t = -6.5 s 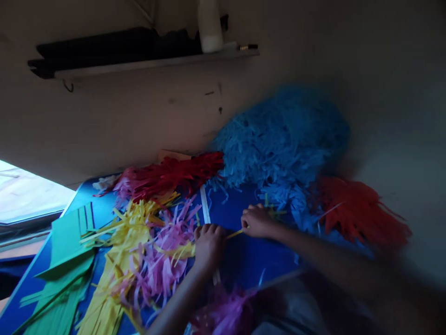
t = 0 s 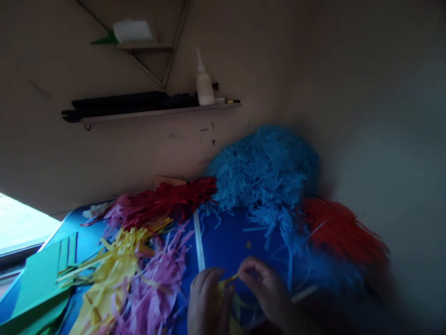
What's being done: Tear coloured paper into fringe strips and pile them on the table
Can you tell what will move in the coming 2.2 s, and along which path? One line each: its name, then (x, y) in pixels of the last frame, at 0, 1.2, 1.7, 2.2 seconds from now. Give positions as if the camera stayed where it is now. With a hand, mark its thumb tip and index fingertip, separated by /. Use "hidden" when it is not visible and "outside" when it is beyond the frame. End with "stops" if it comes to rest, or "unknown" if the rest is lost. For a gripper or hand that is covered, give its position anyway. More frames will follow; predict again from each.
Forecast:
yellow fringed paper strip: (226, 285) hidden hidden (228, 296)
thin white tie: hidden hidden (336, 184) (242, 263)
right hand: (239, 272)/(239, 279) (323, 196)/(316, 192) (336, 183)/(333, 183) (252, 265)/(254, 278)

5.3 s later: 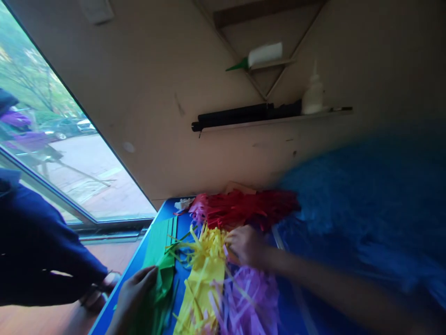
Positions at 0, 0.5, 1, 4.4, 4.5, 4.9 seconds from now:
green fringed paper strip: hidden (134, 282) (104, 222) (337, 302) (338, 305) (346, 295)
right hand: (234, 245)/(228, 241) (178, 281)/(177, 281) (170, 259)/(168, 254) (371, 325)/(345, 309) (371, 326)/(346, 310) (372, 317)/(372, 318)

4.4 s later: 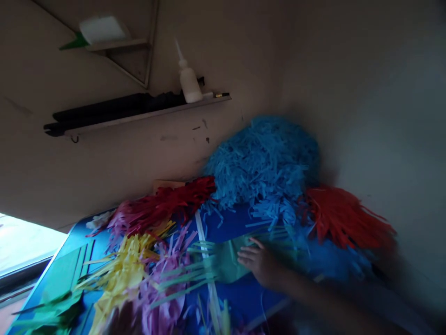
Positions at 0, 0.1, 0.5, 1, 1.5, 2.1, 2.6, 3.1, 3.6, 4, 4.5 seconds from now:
green fringed paper strip: (230, 261) (230, 263) (236, 252) (236, 256) (237, 256) (237, 252) (233, 251) (238, 250) (238, 255) (236, 254) (236, 251)
right hand: (247, 266)/(235, 263) (247, 267)/(235, 263) (249, 260)/(248, 261) (246, 249)/(253, 253) (246, 247)/(252, 251) (251, 257)/(247, 254) (244, 259)/(240, 251) (253, 252)/(250, 252) (250, 259)/(247, 259) (246, 247)/(251, 249) (247, 245)/(250, 245)

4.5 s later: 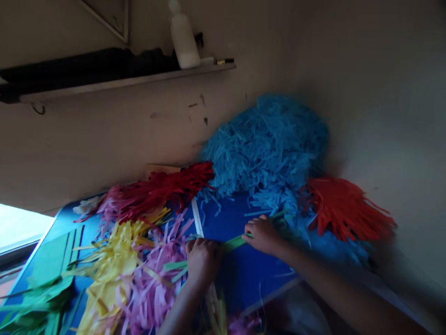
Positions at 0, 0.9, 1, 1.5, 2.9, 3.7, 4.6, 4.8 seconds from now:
green fringed paper strip: (233, 243) (230, 247) (232, 244) (233, 245) (234, 244) (228, 247) (226, 295) (221, 313)
left hand: (220, 249)/(218, 252) (218, 253)/(224, 255) (218, 254)/(220, 256) (219, 249)/(218, 256) (218, 253)/(220, 255) (219, 253)/(230, 250) (214, 298)/(221, 295) (218, 293)/(220, 290)
right hand: (244, 237)/(248, 237) (241, 244)/(243, 244) (244, 241)/(247, 241) (245, 236)/(249, 238) (241, 241)/(244, 240) (237, 242)/(238, 244) (226, 301)/(228, 289) (222, 288)/(223, 282)

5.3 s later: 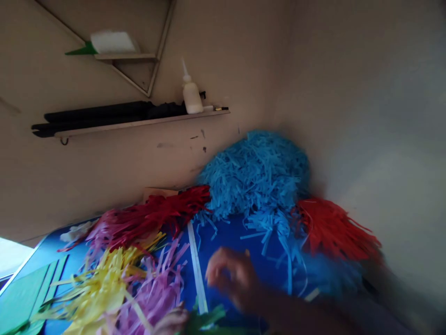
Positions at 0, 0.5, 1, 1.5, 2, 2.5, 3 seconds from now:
green fringed paper strip: (211, 331) (202, 330) (207, 331) outside outside outside outside
right hand: (208, 265)/(207, 270) (236, 220)/(231, 220) (225, 248)/(218, 245) unknown

